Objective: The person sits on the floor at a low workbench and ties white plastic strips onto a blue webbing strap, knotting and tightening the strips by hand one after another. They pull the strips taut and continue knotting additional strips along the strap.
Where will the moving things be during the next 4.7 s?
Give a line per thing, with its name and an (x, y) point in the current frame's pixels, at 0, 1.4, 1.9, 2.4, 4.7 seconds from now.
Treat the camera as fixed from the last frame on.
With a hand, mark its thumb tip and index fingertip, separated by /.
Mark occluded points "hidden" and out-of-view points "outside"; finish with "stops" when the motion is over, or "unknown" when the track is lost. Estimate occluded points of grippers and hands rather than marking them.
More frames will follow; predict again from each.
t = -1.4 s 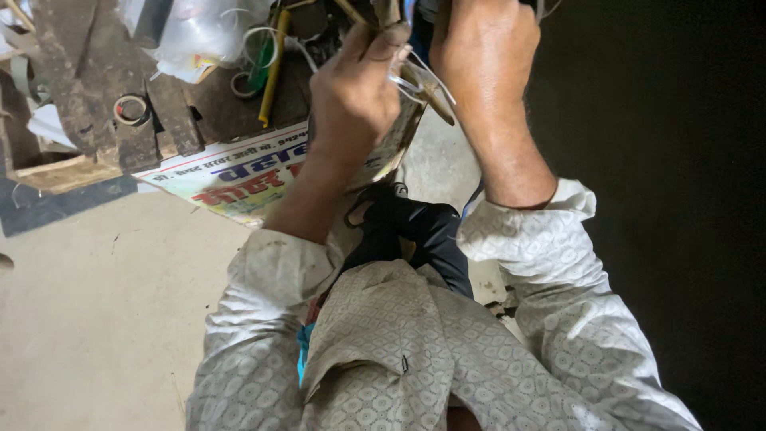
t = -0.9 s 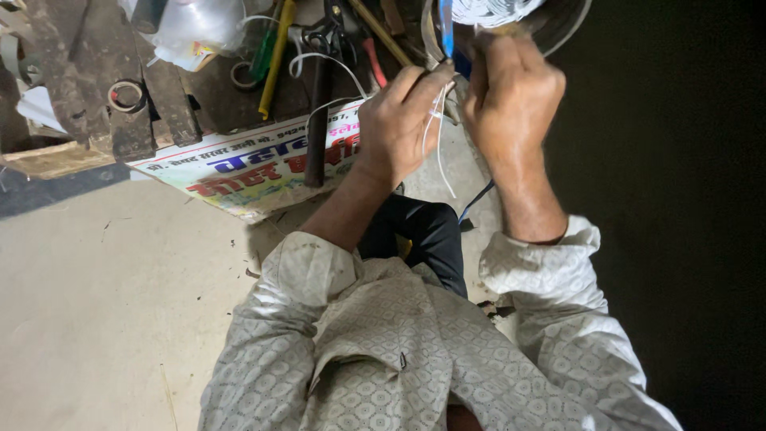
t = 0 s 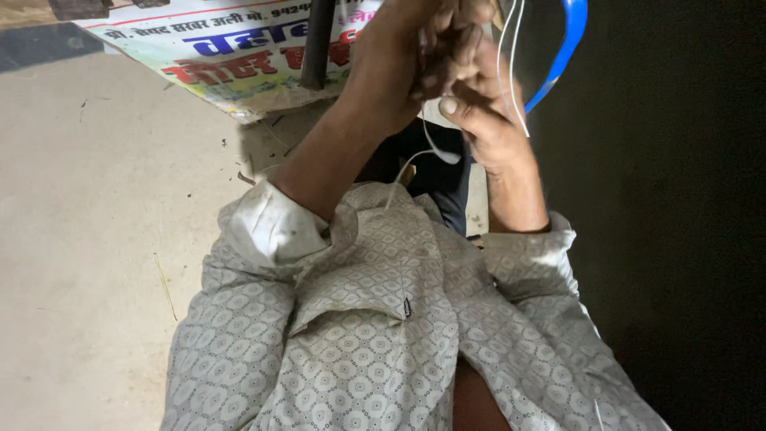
long flexible white tying strip: (429, 146) outside (573, 23) (541, 45) (571, 133)
left hand: outside/(445, 33) (453, 100)/(461, 61) (447, 70)/(447, 53) outside (407, 21)/outside
right hand: (451, 108)/(455, 51) outside/(596, 3) unknown

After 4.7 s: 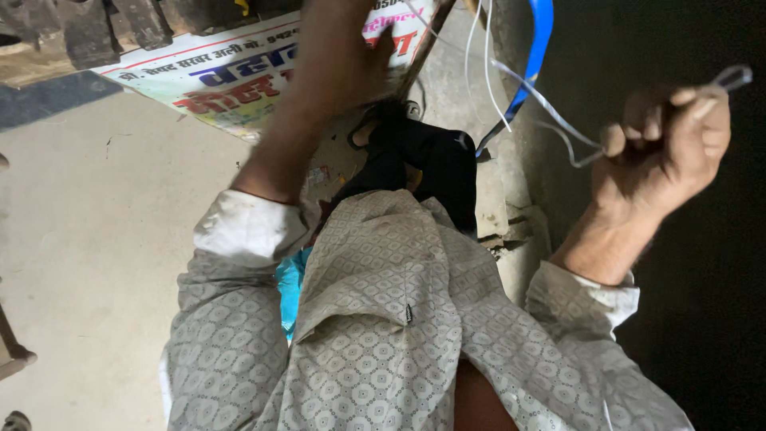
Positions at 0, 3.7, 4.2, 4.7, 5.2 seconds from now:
long flexible white tying strip: (569, 126) (306, 133) (338, 120) (326, 97) (380, 107)
left hand: (391, 32)/outside (259, 123)/(276, 135) (298, 123)/(314, 134) (223, 135)/(241, 147) (220, 137)/(235, 155)

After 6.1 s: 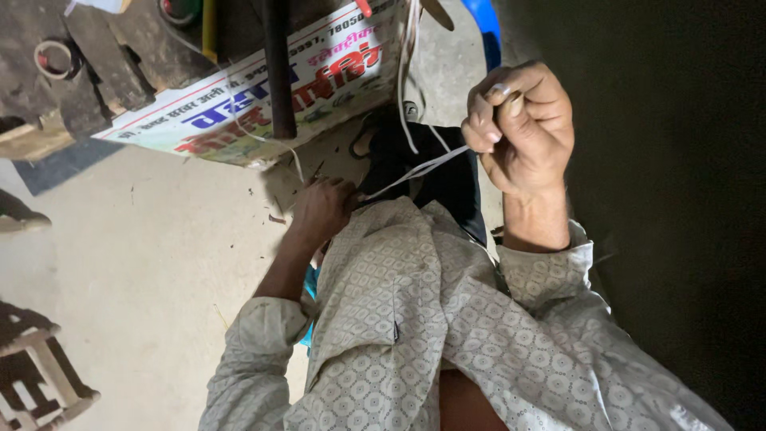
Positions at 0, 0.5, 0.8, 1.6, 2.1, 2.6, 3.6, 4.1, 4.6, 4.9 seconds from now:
folded stiff white plastic strip: (405, 78) (405, 78) (405, 78) (405, 78) (417, 37) (415, 42) outside (424, 13) outside (381, 53)
long flexible white tying strip: (425, 168) (456, 123) (465, 122) outside outside outside (447, 0) outside outside outside
left hand: (361, 198)/(355, 190) (430, 155)/(405, 92) (454, 120)/(447, 102) outside outside outside (468, 156)/(462, 137) outside (403, 60)/(418, 56) (368, 145)/(381, 146)
right hand: (520, 101)/(501, 106) (461, 120)/(477, 114) (449, 124)/(475, 105) outside outside outside (467, 14)/outside outside outside outside

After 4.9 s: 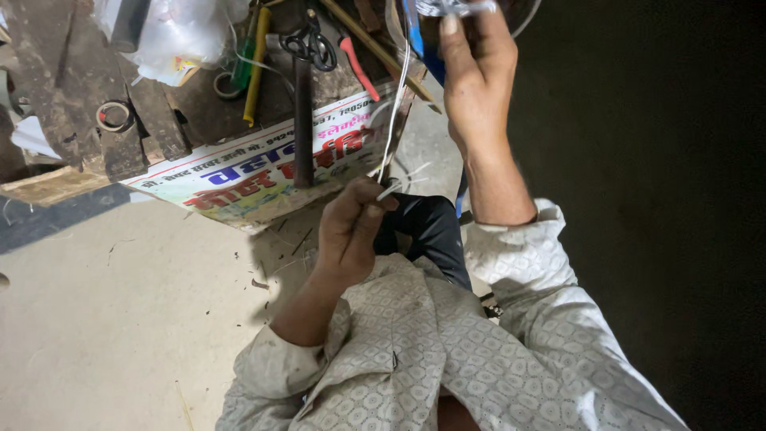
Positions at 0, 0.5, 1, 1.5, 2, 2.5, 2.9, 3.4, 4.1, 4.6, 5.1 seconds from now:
folded stiff white plastic strip: (393, 132) (383, 209) (308, 256) (405, 143) (281, 176) (329, 216) (359, 202) (388, 117) (190, 243) (231, 190) (275, 219)
long flexible white tying strip: (457, 10) (442, 37) (435, 61) (464, 65) (449, 65) stops
left hand: (378, 201)/(388, 203) (355, 289)/(365, 295) (274, 301)/(284, 296) (427, 135)/(428, 104) (293, 139)/(287, 134) (354, 233)/(338, 217) (375, 330)/(370, 269) (389, 186)/(402, 164) (130, 262)/(176, 228) (141, 208)/(169, 193) (208, 252)/(251, 248)
right hand: (451, 24)/(447, 8) (458, 86)/(471, 69) (426, 87)/(431, 51) (457, 88)/(466, 50) (504, 107)/(522, 84) (355, 148)/(342, 132) (373, 150)/(371, 133) (392, 94)/(382, 73) (414, 115)/(405, 101) (392, 174)/(381, 157) (384, 152)/(388, 158)

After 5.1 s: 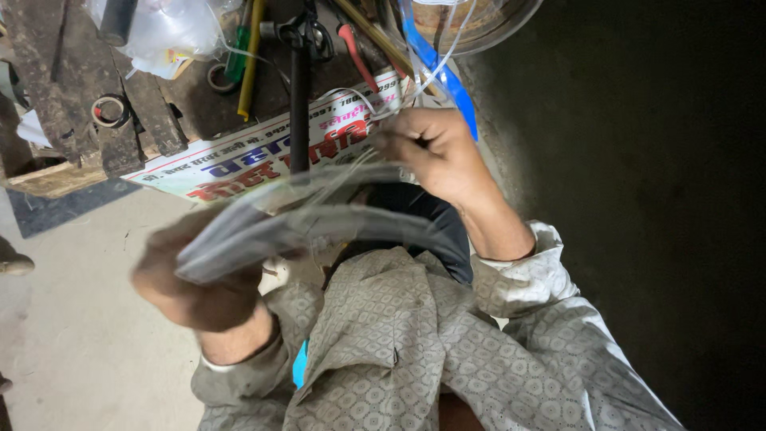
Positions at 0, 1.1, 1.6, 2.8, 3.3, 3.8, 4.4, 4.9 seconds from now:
folded stiff white plastic strip: (269, 215) (531, 192) (590, 109) (464, 59) (441, 167) (559, 102) (466, 126) (399, 181)
left hand: (196, 255)/(241, 248) (471, 185)/(494, 162) (548, 107)/(563, 80) (405, 109)/(408, 89) (372, 148)/(386, 142) (502, 101)/(534, 74) (445, 115)/(430, 100) (390, 116)/(398, 101)
right hand: (382, 143)/(387, 149) (414, 89)/(415, 57) (466, 47)/(455, 17) (412, 56)/(402, 23) (398, 78)/(390, 44) (452, 45)/(454, 14) (408, 48)/(398, 14) (409, 90)/(420, 54)

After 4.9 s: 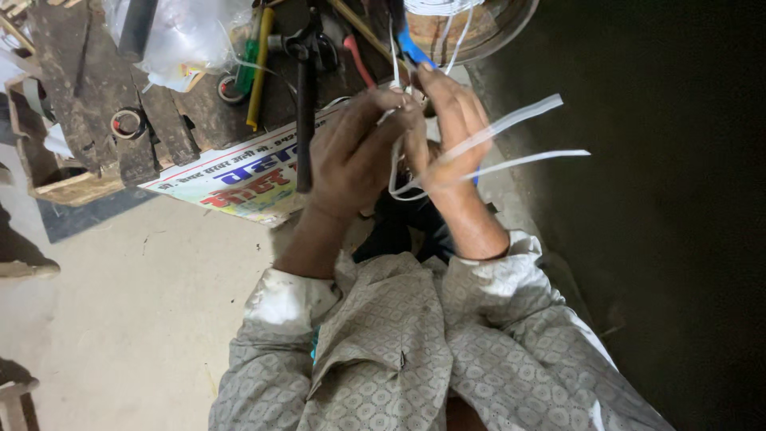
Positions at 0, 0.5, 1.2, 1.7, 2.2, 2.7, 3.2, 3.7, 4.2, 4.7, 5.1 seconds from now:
folded stiff white plastic strip: (407, 189) (477, 164) (484, 145) (422, 195) (492, 216) (451, 236) (458, 196) (510, 155) (444, 199) (439, 183) (465, 158)
left hand: (396, 127)/(404, 113) (404, 114)/(425, 88) (381, 94)/(398, 78) (372, 90)/(389, 73) (362, 132)/(362, 118) (377, 104)/(387, 80) (373, 90)/(392, 56) (380, 62)/(405, 39) (365, 73)/(389, 38) (357, 68)/(376, 33) (354, 57)/(376, 24)
right hand: (415, 101)/(424, 67) (447, 164)/(447, 157) (472, 143)/(464, 126) (404, 179)/(417, 163) (511, 237)/(512, 234) (433, 240)/(448, 224) (426, 176)/(436, 167) (480, 133)/(483, 125) (418, 184)/(431, 164) (417, 171)/(430, 153) (451, 145)/(461, 133)

